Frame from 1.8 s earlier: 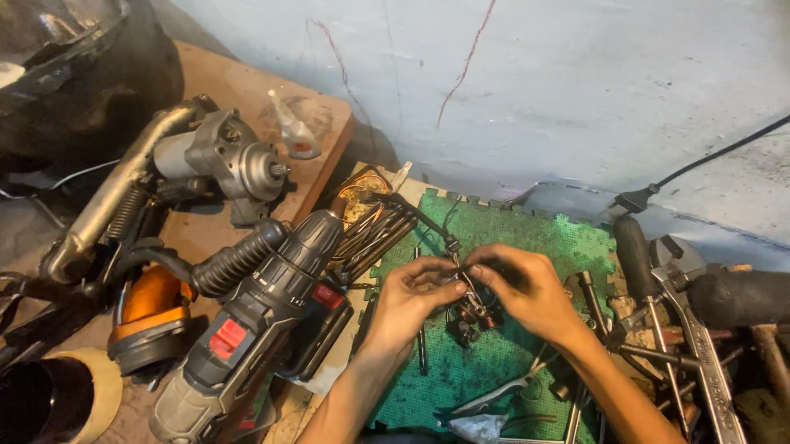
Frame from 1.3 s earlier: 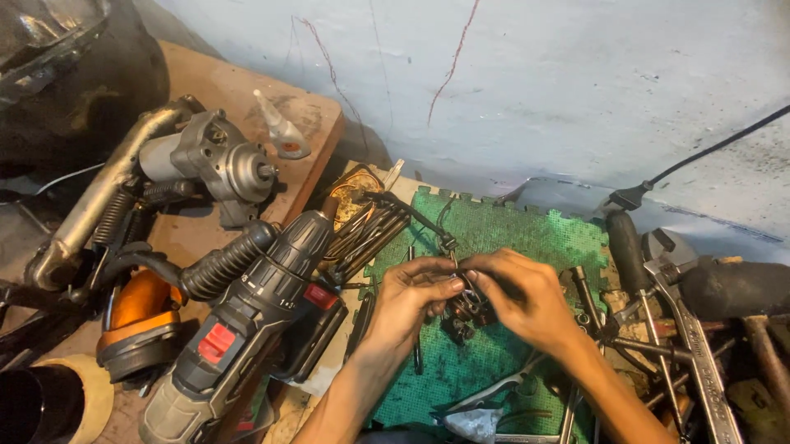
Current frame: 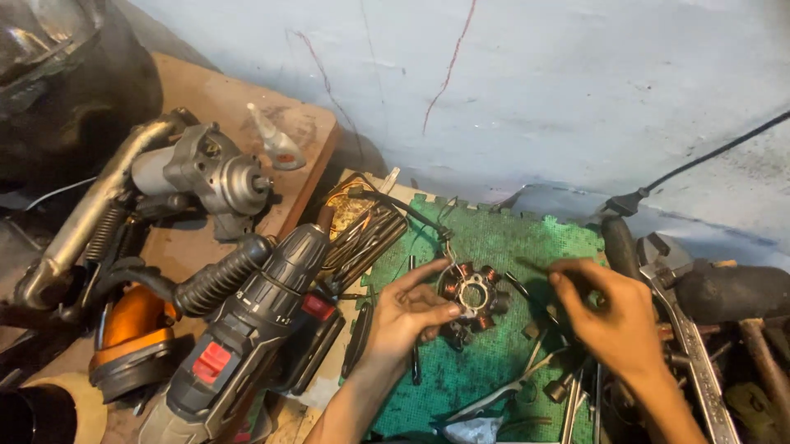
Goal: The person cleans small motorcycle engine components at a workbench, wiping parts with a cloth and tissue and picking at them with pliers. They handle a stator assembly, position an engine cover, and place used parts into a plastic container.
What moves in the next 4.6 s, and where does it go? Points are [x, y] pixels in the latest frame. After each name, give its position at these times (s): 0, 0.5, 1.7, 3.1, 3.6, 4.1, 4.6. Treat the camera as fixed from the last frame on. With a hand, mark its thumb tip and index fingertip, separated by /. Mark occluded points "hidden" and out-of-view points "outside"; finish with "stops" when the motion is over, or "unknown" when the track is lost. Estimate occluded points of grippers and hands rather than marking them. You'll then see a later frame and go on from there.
left hand: [459, 313]/[450, 262] [472, 318]/[463, 280] [469, 249]/[473, 230] [446, 272]/[449, 254] [435, 268]/[451, 272] [445, 278]/[457, 283] [448, 275]/[463, 276]
right hand: [557, 277]/[556, 262] [458, 259]/[459, 251] [482, 240]/[480, 241] [479, 293]/[482, 277] [462, 313]/[465, 301] [474, 313]/[463, 306] [461, 310]/[465, 291]

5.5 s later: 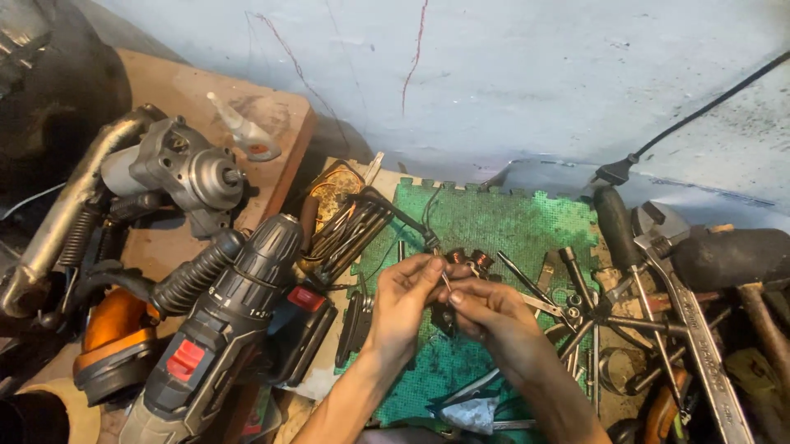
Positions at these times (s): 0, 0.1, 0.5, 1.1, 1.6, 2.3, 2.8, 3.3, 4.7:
long black wire sleeve: [520, 274] [520, 274] [520, 274] [520, 274] [520, 274] [520, 274] [520, 274] [520, 274] [534, 300]
left hand: [438, 262]/[451, 270] [437, 261]/[451, 269] [437, 269]/[443, 263] [454, 266]/[457, 261] [443, 260]/[446, 256] [451, 267]/[449, 255] [455, 277]/[451, 251] [457, 282]/[455, 268] [441, 264]/[448, 267]
right hand: [454, 297]/[437, 300] [454, 298]/[443, 287] [458, 283]/[454, 272] [463, 287]/[461, 292] [553, 295]/[548, 277] [583, 395]/[570, 358] [572, 288]/[582, 279] [474, 306]/[481, 286] [508, 295]/[518, 281]

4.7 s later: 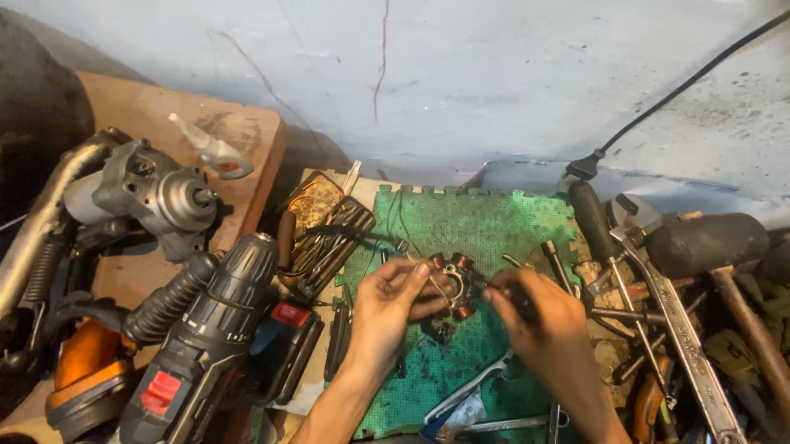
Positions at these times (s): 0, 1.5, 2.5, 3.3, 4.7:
long black wire sleeve: [516, 300] [477, 329] [481, 324] [487, 316] [506, 298]
left hand: [423, 269]/[431, 271] [431, 271]/[434, 261] [430, 270]/[432, 261] [432, 276]/[433, 252] [411, 269]/[413, 246]
right hand: [490, 296]/[499, 281] [466, 326]/[475, 310] [465, 316]/[476, 302] [465, 315]/[469, 294] [481, 302]/[483, 286]

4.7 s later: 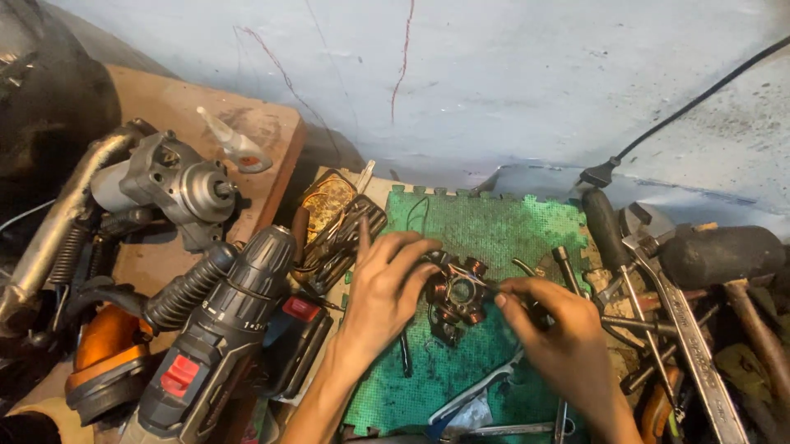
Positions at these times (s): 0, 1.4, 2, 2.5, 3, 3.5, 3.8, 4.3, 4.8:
long black wire sleeve: [526, 300] hidden [519, 302] [518, 307] [520, 312] [517, 316] [519, 313] [522, 308] [524, 304]
left hand: [432, 268]/[436, 245] [452, 291]/[456, 271] [457, 292]/[460, 277] [467, 300]/[465, 282] [465, 300]/[463, 282] [466, 302]/[464, 283] [465, 300]/[467, 282] [458, 309]/[474, 288] [461, 304]/[469, 285]
right hand: [501, 303]/[504, 288] [486, 306]/[483, 280] [486, 307]/[491, 290] [489, 307]/[496, 289] [493, 309]/[494, 290] [488, 310]/[491, 294] [483, 309]/[489, 293] [489, 300]/[486, 315] [492, 308]/[492, 293]

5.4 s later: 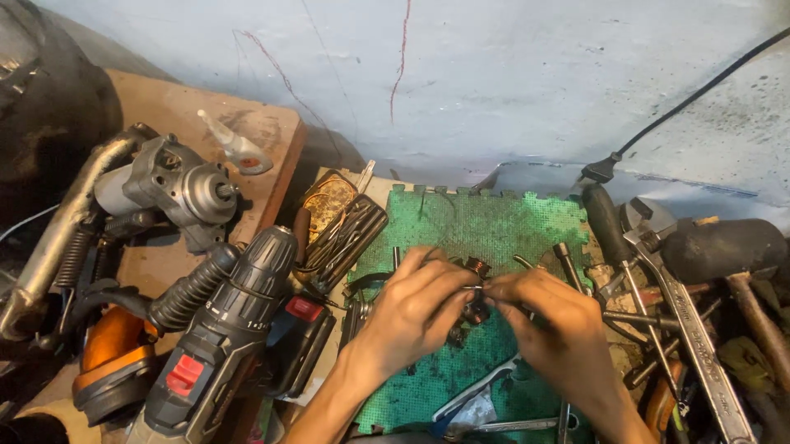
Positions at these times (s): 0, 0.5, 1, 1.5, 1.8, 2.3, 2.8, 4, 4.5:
stator assembly with copper coils and wire lead: [470, 296] [467, 294] [470, 297] [469, 299] [467, 297] [461, 297] [460, 302] [454, 289] [454, 290]
long black wire sleeve: [521, 307] [516, 320] [514, 327] [513, 320] [512, 316] [511, 310] hidden [500, 278] [500, 271]
left hand: [467, 298]/[469, 279] [468, 300]/[466, 283] [469, 300]/[470, 285] [464, 297]/[463, 284] [464, 299]/[461, 280] [439, 291]/[439, 270] [449, 289]/[448, 262] [437, 272]/[437, 261] [436, 272]/[437, 258]
right hand: [499, 308]/[499, 293] [492, 313]/[495, 293] [492, 315]/[493, 295] [490, 310]/[487, 288] [481, 304]/[479, 286] [485, 305]/[481, 279] [485, 279]/[475, 266] [513, 283]/[514, 278] [474, 273]/[476, 268]

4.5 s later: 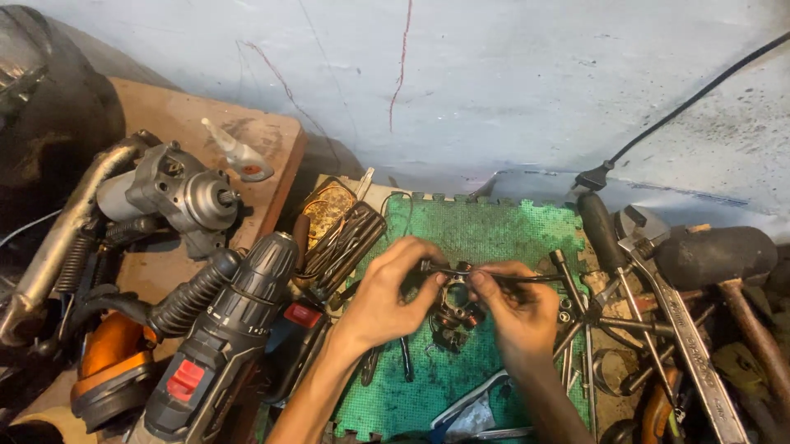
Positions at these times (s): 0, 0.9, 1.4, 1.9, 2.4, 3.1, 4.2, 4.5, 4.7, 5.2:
long black wire sleeve: [504, 277] [608, 271] [507, 298] [497, 285] [502, 282] [494, 274] [495, 274] [497, 273] [509, 279] [600, 309]
left hand: [439, 279]/[440, 265] [434, 275]/[435, 265] [423, 275]/[433, 255] [429, 277]/[434, 261] [428, 278]/[432, 263] [429, 278]/[433, 260] [431, 280]/[437, 264] [433, 278]/[438, 265] [433, 282]/[437, 263] [440, 278]/[439, 262]
right hand: [478, 280]/[479, 274] [612, 268]/[599, 269] [497, 295]/[505, 293] [486, 288]/[495, 279] [480, 285]/[497, 268] [481, 280]/[496, 259] [467, 281]/[484, 261] [468, 281]/[487, 258] [492, 286]/[510, 260] [577, 320]/[597, 324]

